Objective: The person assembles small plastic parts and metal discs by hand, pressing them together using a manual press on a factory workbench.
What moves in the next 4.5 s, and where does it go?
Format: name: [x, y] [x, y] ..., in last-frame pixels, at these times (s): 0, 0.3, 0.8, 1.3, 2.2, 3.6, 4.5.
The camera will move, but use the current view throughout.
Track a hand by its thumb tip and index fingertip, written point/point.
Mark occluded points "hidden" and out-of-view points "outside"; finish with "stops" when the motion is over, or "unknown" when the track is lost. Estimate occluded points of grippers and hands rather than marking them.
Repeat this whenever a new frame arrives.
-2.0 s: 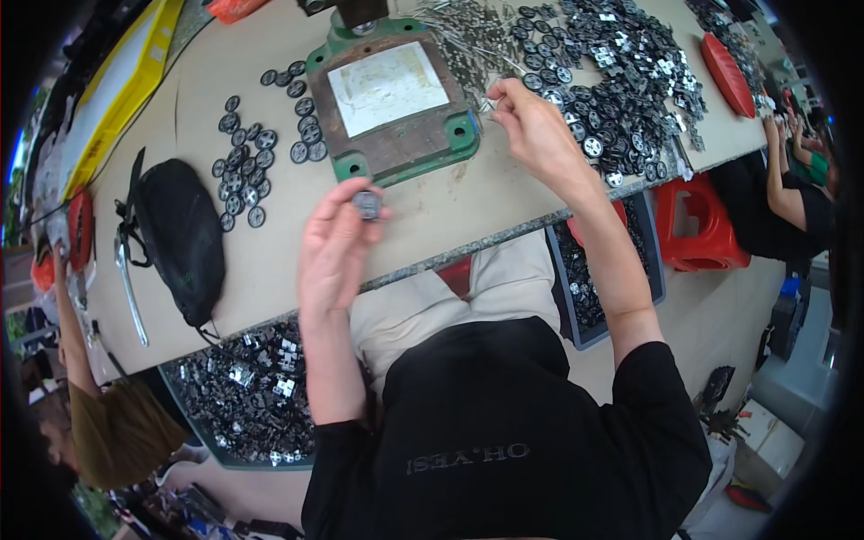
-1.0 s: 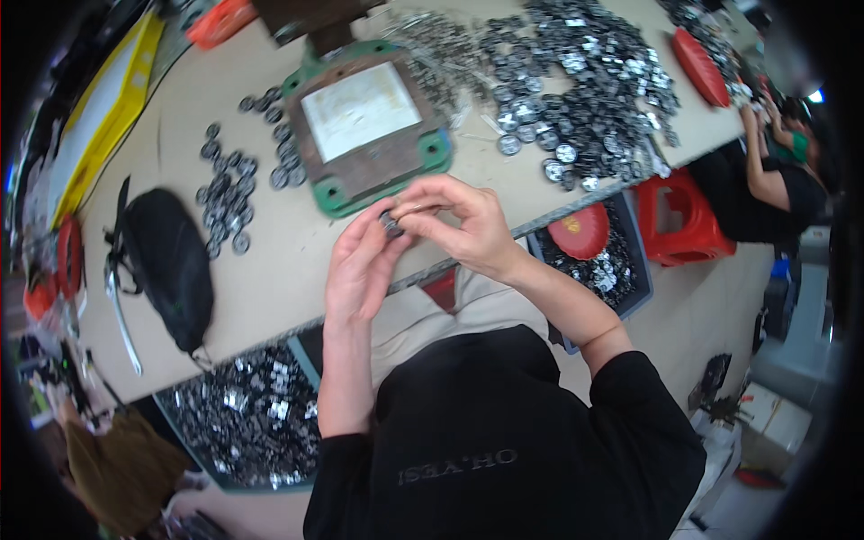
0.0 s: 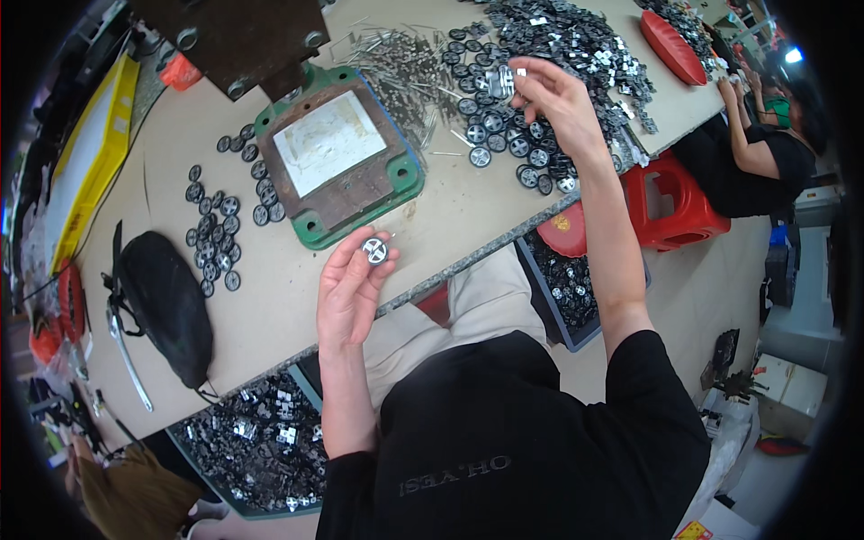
black and silver toy wheel: [374, 251] [384, 240] [390, 239] [392, 243] [391, 249] [404, 254] [399, 256]
thin metal axle pin: [390, 238] [397, 219] [403, 215] [404, 221] [407, 231] [411, 239] [415, 227]
small grey plastic chassis: [501, 82] [433, 168] [413, 181] [414, 189] [422, 204] [411, 238] [408, 237]
left hand: [358, 253]/[368, 228] [368, 242]/[377, 219] [376, 242]/[382, 220] [380, 245]/[382, 226] [394, 255]/[385, 234] [399, 257]/[390, 233] [388, 251]/[403, 235]
right hand: [519, 79]/[510, 68] [452, 164]/[441, 146] [429, 186]/[424, 161] [428, 201]/[423, 172] [435, 216]/[426, 191] [429, 245]/[419, 220] [445, 198]/[438, 189]

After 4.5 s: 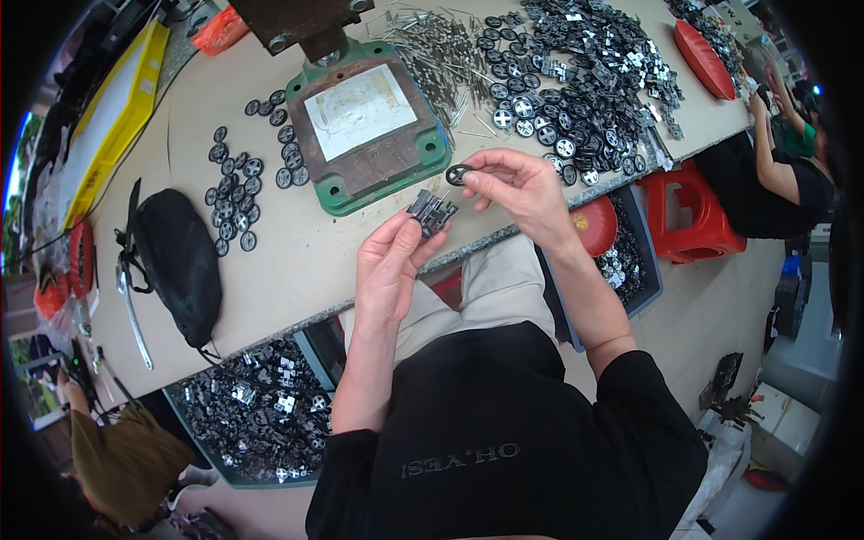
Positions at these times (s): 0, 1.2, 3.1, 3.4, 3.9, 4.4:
black and silver toy wheel: [420, 229] [418, 233] [354, 109] [362, 103] [360, 104] [350, 211]
small grey plastic chassis: [431, 212] [430, 216] [343, 100] [351, 95] [349, 98] [331, 189]
black and silver toy wheel: [459, 174] [441, 194] [346, 88] [354, 83] [353, 86] [314, 184]
left hand: [410, 223]/[426, 209] [395, 226]/[423, 213] [355, 105]/[336, 98] [357, 105]/[340, 96] [354, 108]/[335, 99] [324, 211]/[328, 188]
right hand: [472, 176]/[464, 167] [456, 207]/[451, 194] unknown

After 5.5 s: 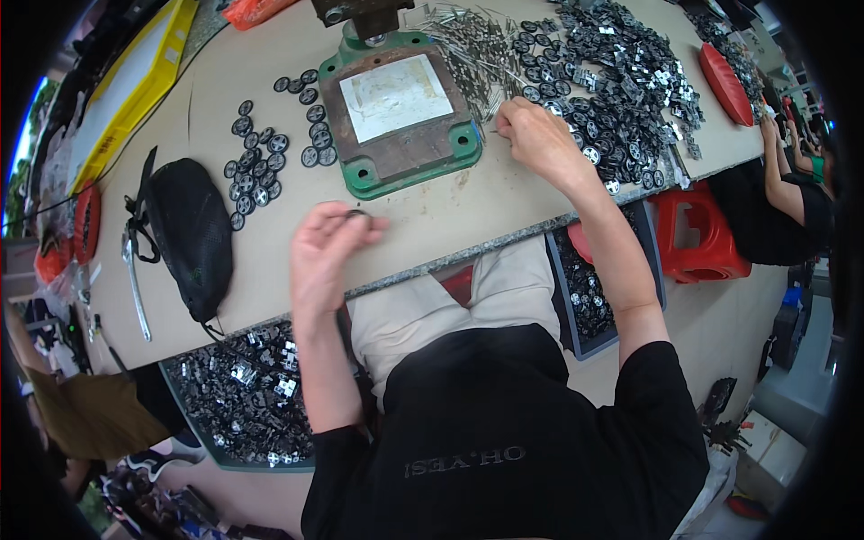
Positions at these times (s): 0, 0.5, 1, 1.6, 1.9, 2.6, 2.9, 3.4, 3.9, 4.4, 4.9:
black and silver toy wheel: [356, 217] [430, 201] [432, 204] [434, 199] [436, 205] [439, 194] [436, 198] [447, 199] stops
thin metal axle pin: [494, 131] [441, 185] [445, 189] [450, 195] [457, 201] [455, 179] [453, 181] [469, 182] [469, 185] [468, 191] [472, 197]
small grey plastic chassis: hidden hidden hidden hidden hidden [590, 74] [528, 124] [499, 156] [495, 160] [498, 168] [498, 178]
left hand: [355, 217]/[354, 208] [420, 200]/[431, 181] [421, 202]/[429, 181] [424, 203]/[432, 180] [424, 208]/[432, 183] [425, 196]/[436, 171] [425, 200]/[435, 175] [438, 200]/[443, 176] [442, 202]/[446, 178] [444, 207]/[444, 181] [449, 206]/[451, 184]
right hand: [511, 128]/[509, 125] [456, 179]/[445, 173] unknown

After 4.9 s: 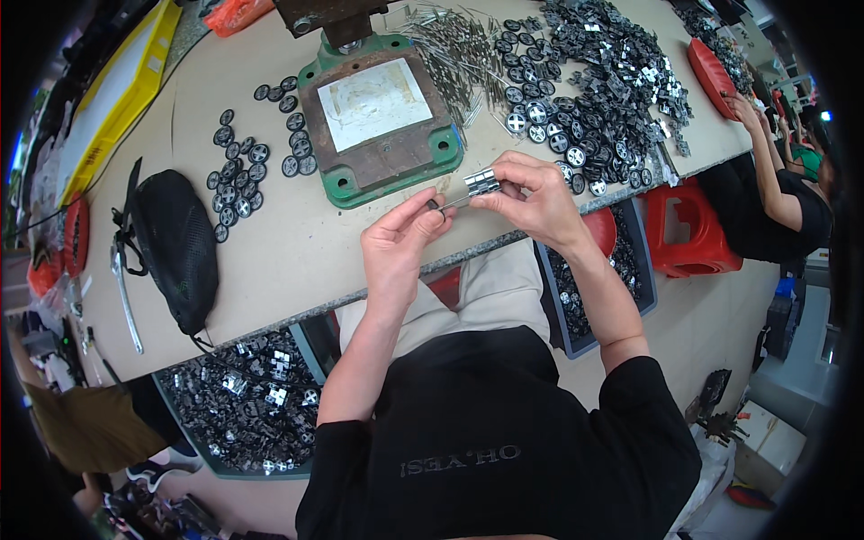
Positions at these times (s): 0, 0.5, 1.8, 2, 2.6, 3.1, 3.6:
black and silver toy wheel: [435, 208] [441, 212] [427, 206] [430, 207] [430, 210] [435, 209] [398, 162]
small grey plastic chassis: [482, 182] [467, 192] [445, 196] [447, 195] [448, 198] [450, 195] [399, 144]
black and silver toy wheel: hidden hidden [495, 136] [476, 174] [475, 181] [473, 177] [395, 122]
left hand: [433, 211]/[435, 189] [438, 214]/[437, 193] [421, 205]/[435, 187] [424, 207]/[439, 185] [429, 209]/[440, 187] [433, 209]/[438, 185] [401, 153]/[397, 134]
right hand: [477, 202]/[483, 185] [469, 207]/[466, 190] [502, 150]/[493, 122] [485, 179]/[463, 160] [483, 188]/[461, 166] [472, 189]/[464, 182] [458, 177]/[458, 159]

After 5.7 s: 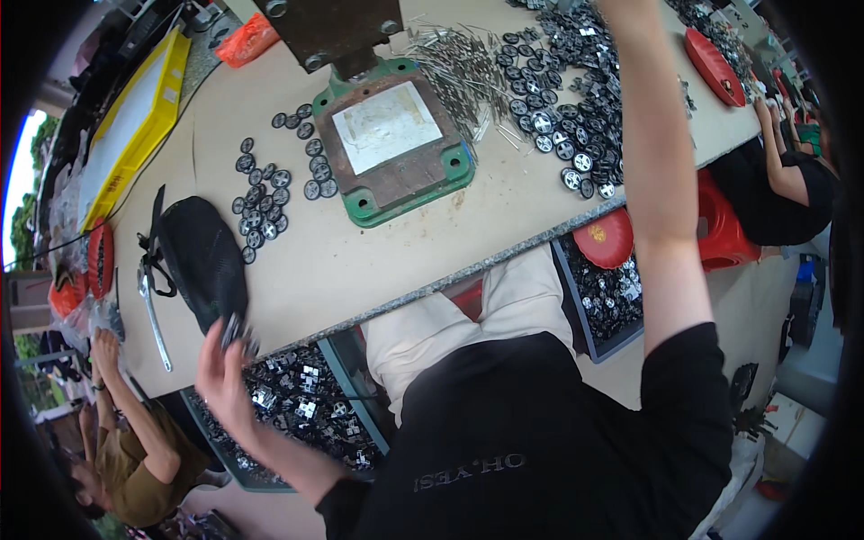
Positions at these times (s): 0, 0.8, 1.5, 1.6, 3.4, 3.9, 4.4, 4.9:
black and silver toy wheel: [312, 190] [301, 196] [413, 232] [414, 232] [421, 233] [422, 230] stops
thin metal axle pin: hidden [497, 121] [431, 214] [431, 214] hidden [441, 214] [450, 212] [451, 212]
small grey plastic chassis: hidden hidden hidden hidden [548, 67] [521, 106] [470, 186] [472, 186]
left hand: [234, 348]/[219, 326] [305, 196]/[294, 185] [407, 228]/[416, 206] [408, 229]/[417, 207] [406, 239]/[413, 212] [413, 234]/[419, 207] [424, 230]/[428, 206] [427, 230]/[428, 207]
right hand: outside [507, 133]/[508, 129] [442, 206]/[435, 196] [440, 206]/[433, 197] [546, 84]/[537, 66] [531, 117]/[525, 99] [476, 197]/[469, 173] [476, 201]/[471, 175]

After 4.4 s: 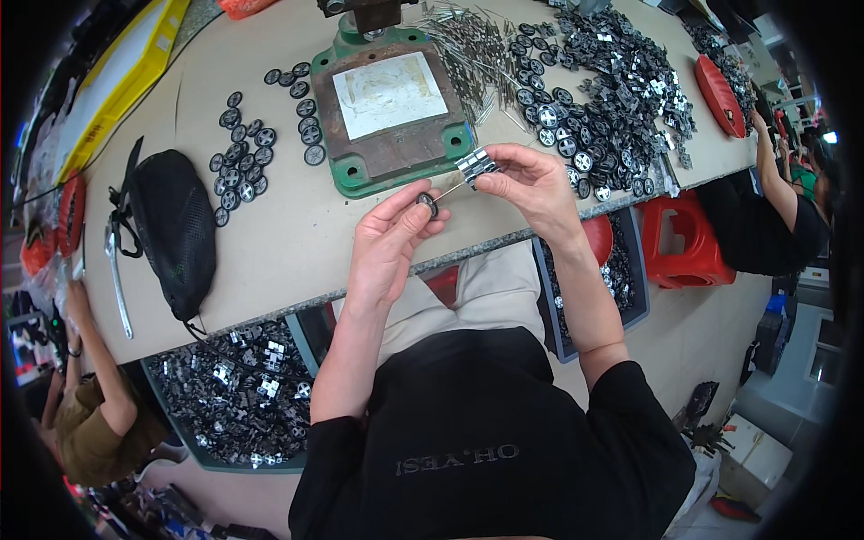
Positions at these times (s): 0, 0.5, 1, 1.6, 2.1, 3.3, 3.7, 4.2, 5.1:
black and silver toy wheel: [427, 205] [427, 202] [428, 208] [441, 217] [436, 216] [426, 211] [429, 213] [433, 215] [436, 228]
small grey plastic chassis: [475, 166] [477, 167] [476, 178] [456, 199] [449, 203] [444, 202] [447, 203] [450, 203] [450, 221]
black and silver toy wheel: hidden hidden hidden hidden hidden [496, 166] [487, 173] [476, 187] [470, 213]
left hand: [419, 206]/[426, 181] [423, 205]/[426, 182] [426, 211]/[426, 187] [437, 221]/[434, 198] [427, 214]/[432, 193] [420, 209]/[432, 193] [419, 208]/[433, 192] [422, 210]/[436, 193] [443, 225]/[443, 200]
right hand: [481, 178]/[476, 153] [480, 182]/[477, 156] [475, 193]/[474, 164] [464, 206]/[459, 188] [474, 194]/[466, 179] [514, 171]/[498, 143] [493, 189]/[475, 161] [488, 194]/[462, 170] [472, 216]/[471, 205]

